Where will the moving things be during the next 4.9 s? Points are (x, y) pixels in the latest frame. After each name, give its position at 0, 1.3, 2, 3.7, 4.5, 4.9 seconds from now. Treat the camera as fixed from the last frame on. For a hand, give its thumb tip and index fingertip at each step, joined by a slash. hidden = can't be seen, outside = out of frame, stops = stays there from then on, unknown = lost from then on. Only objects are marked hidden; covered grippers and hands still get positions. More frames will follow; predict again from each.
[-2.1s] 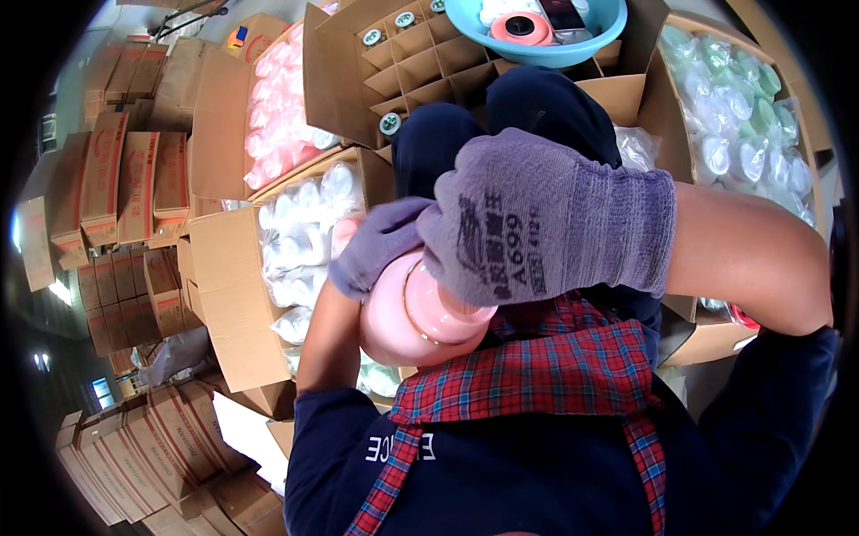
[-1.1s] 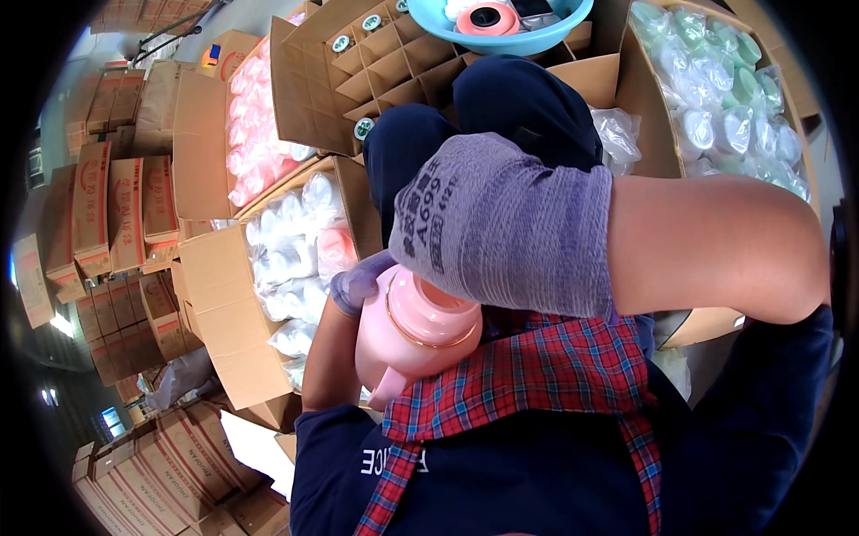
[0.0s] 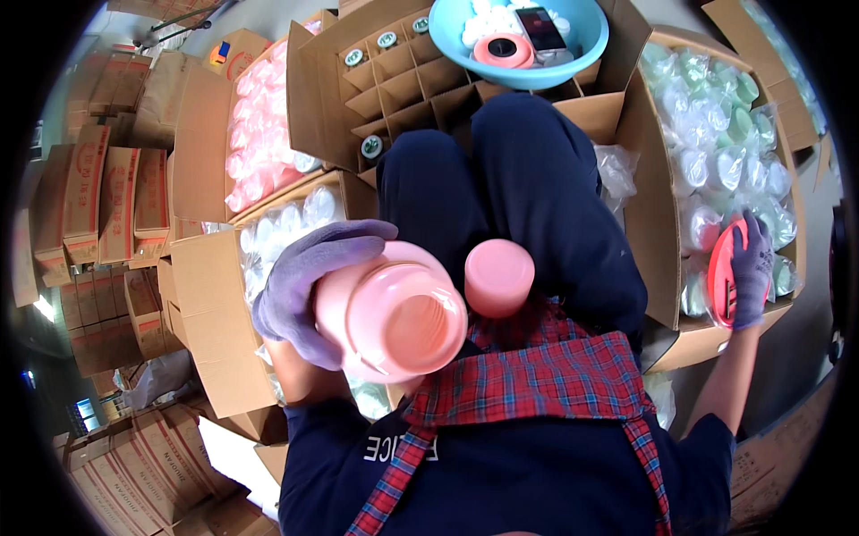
pink thermos jug shell: (387, 311) (472, 180) (428, 141) (629, 264) (533, 224) (485, 216)
pink cup-shaped cap: (498, 277) (523, 44) (506, 39) (506, 39) (506, 39) (493, 29)
silver glass thermos liner: (372, 147) (372, 147) (370, 129) (613, 266) (519, 219) (474, 199)
left hand: (351, 360)/(382, 239) (450, 198)/(435, 205) (353, 177)/(326, 146) (601, 363)/(578, 196) (467, 298)/(459, 259) (445, 210)/(451, 171)
right hand: (737, 235)/(746, 216) (528, 57)/(521, 18) (373, 130)/(360, 109) (650, 235)/(611, 201) (578, 222)/(568, 181) (483, 39)/(473, 19)

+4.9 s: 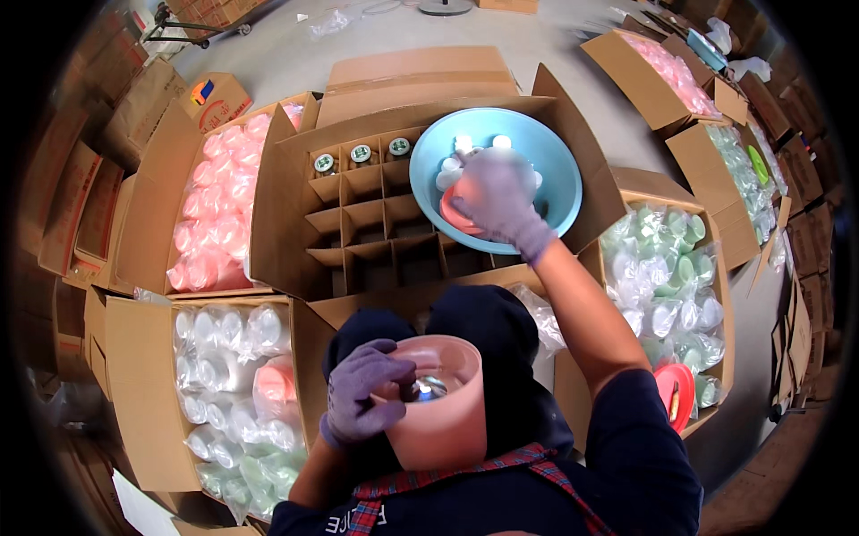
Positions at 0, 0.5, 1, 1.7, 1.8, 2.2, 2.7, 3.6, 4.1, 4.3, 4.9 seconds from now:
pink cup-shaped cap: (463, 179) (452, 159) (457, 154) stops
pink base with black center: (459, 209) (459, 209) (460, 215) (461, 224) (464, 221) (370, 269) (325, 308) (320, 304) (412, 364) (419, 371) (416, 361)
left hand: (404, 406)/(412, 369) (406, 407)/(407, 362) (341, 269)/(340, 236) (347, 301)/(349, 277) (355, 295)/(355, 269) (329, 267)/(336, 245) (323, 337)/(306, 315) (300, 356)/(281, 306) (367, 402)/(397, 339) (375, 404)/(401, 366) (338, 336)/(347, 302)
right hand: (456, 207)/(452, 180) (457, 183)/(459, 152) (437, 197)/(437, 184) (450, 219)/(449, 203) (456, 215)/(456, 198) (454, 209)/(447, 191) (545, 200)/(539, 199) (532, 222)/(525, 215) (455, 363)/(422, 323) (471, 377)/(437, 355) (474, 408)/(449, 354)

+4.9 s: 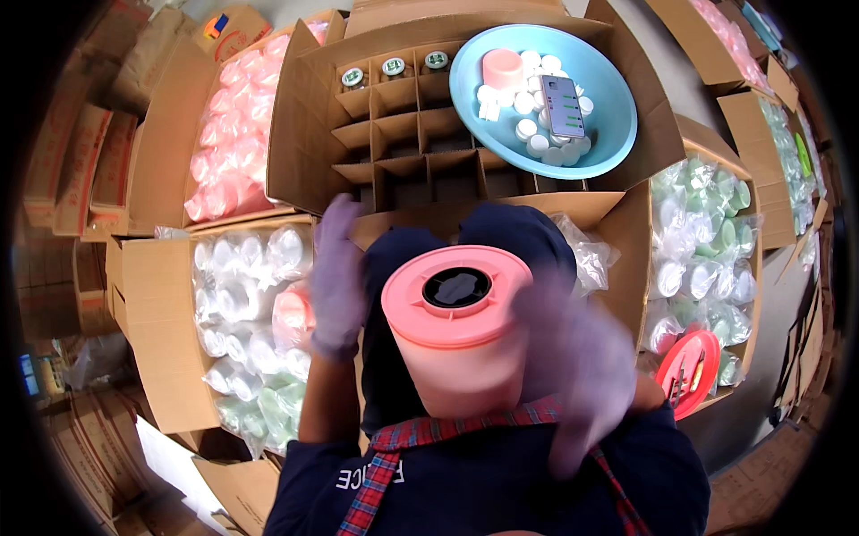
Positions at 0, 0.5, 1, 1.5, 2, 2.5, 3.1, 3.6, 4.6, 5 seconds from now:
pink thermos jug shell: (463, 364) (463, 364) (463, 364) (464, 375) (466, 372) (479, 413) (502, 430) (469, 423) (491, 388) (475, 382)
pink base with black center: (458, 292) (456, 292) (454, 292) (461, 303) (471, 301) (486, 478) (539, 428) (529, 437) (518, 376) (488, 365)
dark pronged wrench tool: (675, 386) (675, 386) (675, 386) (675, 386) (675, 386) (675, 386) (675, 386) (675, 386) (669, 353) (667, 342)
left hand: (363, 258)/(375, 219) (393, 256)/(403, 229) (396, 291)/(419, 242) (412, 283)/(441, 244) (429, 292)/(455, 235) (504, 356)/(532, 341) (481, 441)/(484, 385) (444, 448)/(455, 378) (451, 355)/(477, 322) (449, 349)/(456, 310)
right hand: (525, 358)/(496, 286) (499, 413)/(481, 297) (482, 441)/(463, 303) (481, 441)/(458, 293) (499, 320)/(471, 279) (508, 486)/(492, 477) (535, 450)/(545, 414) (502, 473)/(532, 425) (675, 377)/(680, 360) (670, 349)/(675, 346)

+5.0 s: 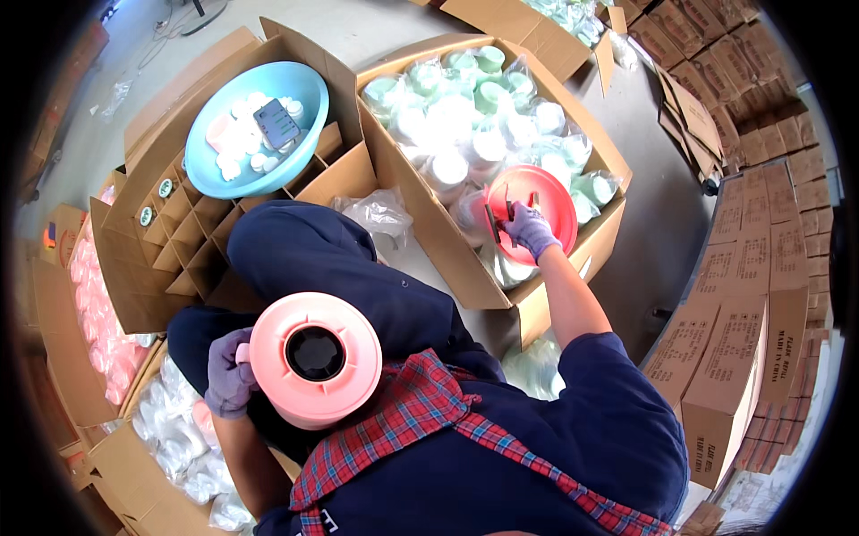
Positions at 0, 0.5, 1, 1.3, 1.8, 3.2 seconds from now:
pink thermos jug shell: (311, 373) (312, 370) (317, 396) (326, 410) (337, 367) (266, 319)
pink base with black center: (315, 354) (316, 352) (356, 382) (373, 393) (395, 344) hidden
dark pronged wrench tool: (511, 214) (488, 214) (314, 409) (326, 421) (335, 351) hidden
left hand: (264, 361)/(264, 333) (262, 358)/(263, 331) (281, 372)/(308, 326) (312, 408)/(305, 352) (343, 410)/(307, 397) (228, 364)/(249, 357)
right hand: (511, 216)/(516, 210) (485, 214)/(491, 206) (401, 392)/(369, 392) (396, 392)/(371, 393) (398, 343)/(386, 329) (228, 152)/(224, 132)

